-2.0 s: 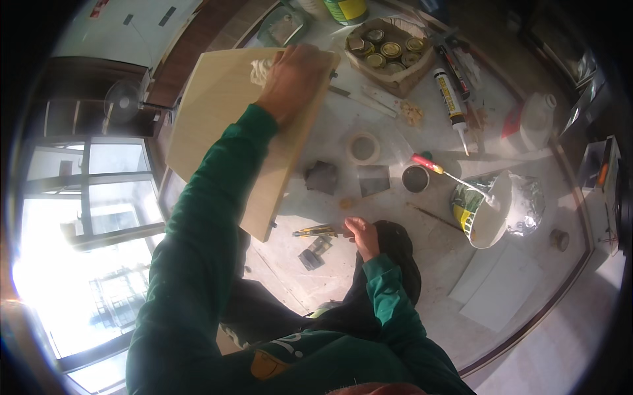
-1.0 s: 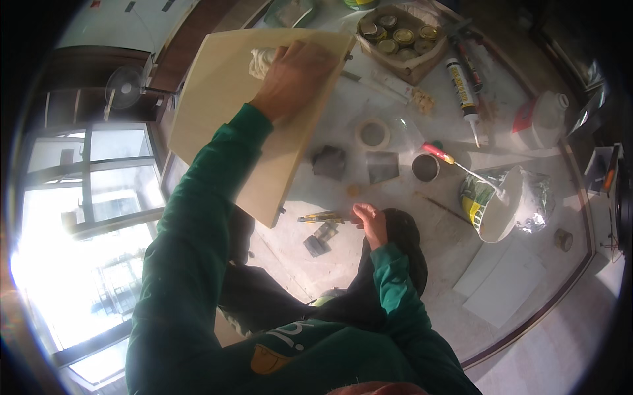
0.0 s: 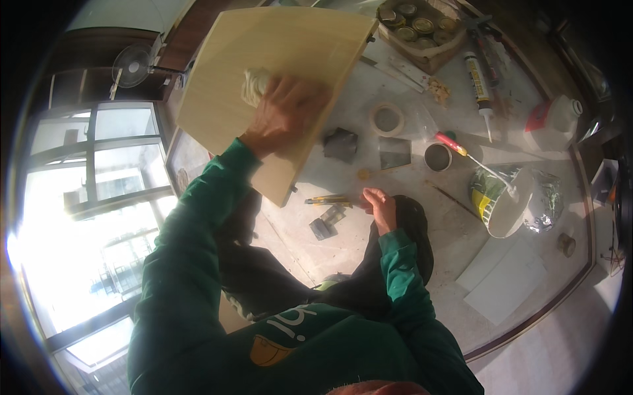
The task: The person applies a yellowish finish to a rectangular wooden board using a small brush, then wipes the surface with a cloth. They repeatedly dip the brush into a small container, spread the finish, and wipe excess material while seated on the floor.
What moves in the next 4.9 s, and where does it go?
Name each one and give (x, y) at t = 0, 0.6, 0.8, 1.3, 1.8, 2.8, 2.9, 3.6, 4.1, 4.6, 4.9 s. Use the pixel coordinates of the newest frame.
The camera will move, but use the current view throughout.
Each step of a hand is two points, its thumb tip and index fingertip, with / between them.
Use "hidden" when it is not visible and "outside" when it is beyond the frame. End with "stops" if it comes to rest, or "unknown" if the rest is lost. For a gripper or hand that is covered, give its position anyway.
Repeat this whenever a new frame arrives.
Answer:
cream stained wiping cloth: (256, 86) (263, 73) (270, 61) (254, 95) (242, 124) (248, 109) (253, 98) (281, 38) (293, 20) (260, 53) (241, 252)
left hand: (307, 110)/(327, 94) (320, 92)/(339, 76) (328, 80)/(347, 63) (310, 115)/(326, 98) (295, 142)/(311, 125) (305, 124)/(318, 107) (312, 113)/(325, 96) (339, 49)/(358, 36) (358, 30)/(370, 21) (317, 56)/(339, 44) (243, 232)/(251, 215)
right hand: (364, 190)/(363, 189) (365, 189)/(363, 189) (365, 189)/(363, 189) (366, 189)/(364, 187) (367, 188)/(364, 187) (366, 189)/(364, 187) (365, 189)/(363, 187) (364, 190)/(363, 188) (364, 191)/(363, 188) (371, 188)/(369, 185) (359, 216)/(356, 203)

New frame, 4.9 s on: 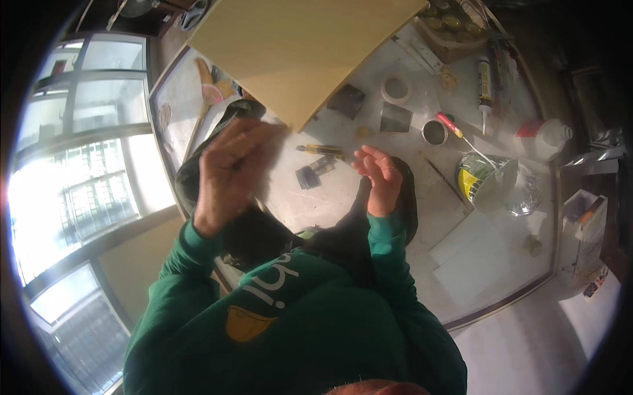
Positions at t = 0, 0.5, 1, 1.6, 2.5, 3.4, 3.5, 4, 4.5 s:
cream stained wiping cloth: (259, 163) (312, 205) (319, 174) (383, 125) (389, 24) (361, 41) (363, 38) (342, 56) (338, 58)
left hand: (268, 141)/(281, 125) (299, 189)/(303, 179) (300, 170)/(300, 159) (296, 181)/(300, 175) (279, 184)/(284, 184) stops
right hand: (366, 161)/(362, 150) (327, 173)/(324, 172) (331, 150)/(323, 148) (364, 80)/(367, 77) (358, 70)/(358, 64) (344, 89)/(340, 88) (344, 86)/(341, 85) (329, 103)/(325, 101) (327, 106)/(321, 105)

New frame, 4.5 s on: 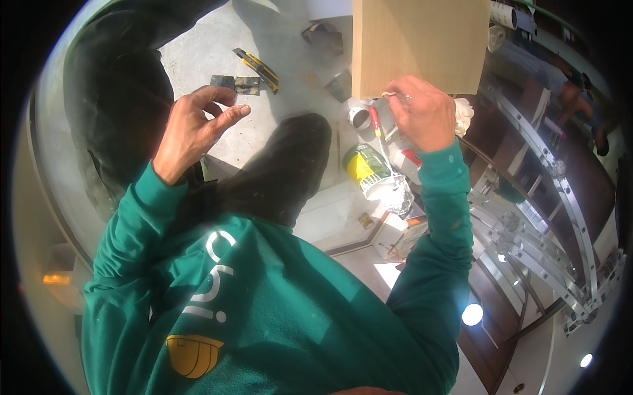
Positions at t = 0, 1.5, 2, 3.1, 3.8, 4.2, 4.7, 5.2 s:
cream stained wiping cloth: (461, 116) (437, 123) (307, 152) (293, 153) (343, 90) (357, 90) (406, 77) (389, 86)
left hand: (247, 111)/(232, 100) (247, 110)/(235, 100) (288, 174)/(282, 147) (295, 114)/(283, 98) (421, 20)/(440, 9) (422, 20)/(445, 13) stops
right hand: (390, 95)/(388, 89) (419, 109)/(422, 106) (347, 133)/(339, 126) (343, 141)/(336, 128) (373, 74)/(375, 70) (391, 78)/(385, 70) (438, 76)/(431, 72) (422, 77)/(417, 71)

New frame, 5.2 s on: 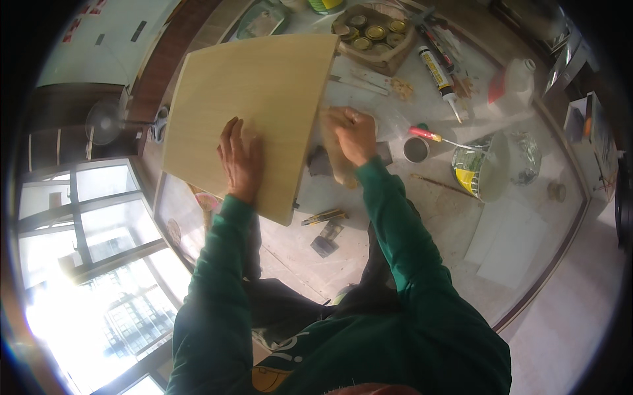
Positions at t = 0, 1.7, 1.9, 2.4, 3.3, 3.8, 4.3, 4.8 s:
cream stained wiping cloth: (337, 148) (297, 311) (277, 291) (224, 208) (223, 249) (406, 92) (367, 28) (358, 29)
left hand: (256, 137)/(240, 119) (254, 326)/(268, 304) (272, 304)/(297, 291) (223, 247)/(224, 244) (221, 239)/(241, 244) (267, 250)/(259, 238) (267, 247)/(258, 238) (268, 248)/(261, 245)
right hand: (326, 114)/(331, 108) (298, 288)/(289, 258) (246, 281)/(242, 251) (183, 185)/(190, 168) (188, 213)/(187, 206) (373, 46)/(376, 41) (357, 36)/(362, 22) (353, 33)/(346, 30)

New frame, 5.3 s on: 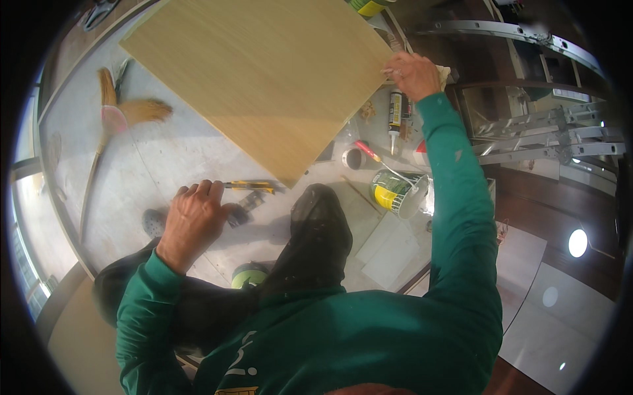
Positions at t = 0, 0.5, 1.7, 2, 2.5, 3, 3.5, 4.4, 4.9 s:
cream stained wiping cloth: (440, 76) (444, 74) (435, 79) (439, 79) (423, 89) (424, 89) (444, 84) (424, 100) (398, 118)
left hand: (230, 208)/(216, 202) (230, 212)/(218, 193) (229, 213)/(214, 189) (229, 213)/(214, 188) (225, 214)/(209, 190) (225, 215)/(209, 192) (224, 216)/(208, 194) (222, 220)/(205, 197) (217, 221)/(199, 200)
right hand: (393, 70)/(388, 68) (397, 68)/(391, 64) (390, 78)/(380, 77) (391, 77)/(381, 75) (375, 93)/(367, 91) (375, 95)/(369, 94) (395, 77)/(391, 74) (365, 103)/(361, 100) (342, 131)/(336, 128)

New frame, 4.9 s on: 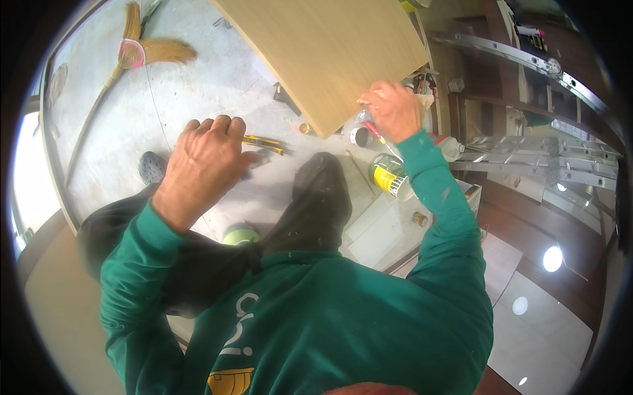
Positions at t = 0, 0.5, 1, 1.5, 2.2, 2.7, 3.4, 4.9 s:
cream stained wiping cloth: (423, 103) (371, 155) (172, 134) (155, 62) (248, 186) (323, 192) (330, 176) (349, 162)
left hand: (248, 156)/(235, 130) (146, 38)/(271, 52) unknown
right hand: (372, 103)/(367, 99) (398, 103)/(379, 99) (165, 53)/(180, 12) outside (274, 186)/(283, 141) (345, 176)/(332, 175) (342, 164)/(332, 154) (358, 152)/(354, 151)

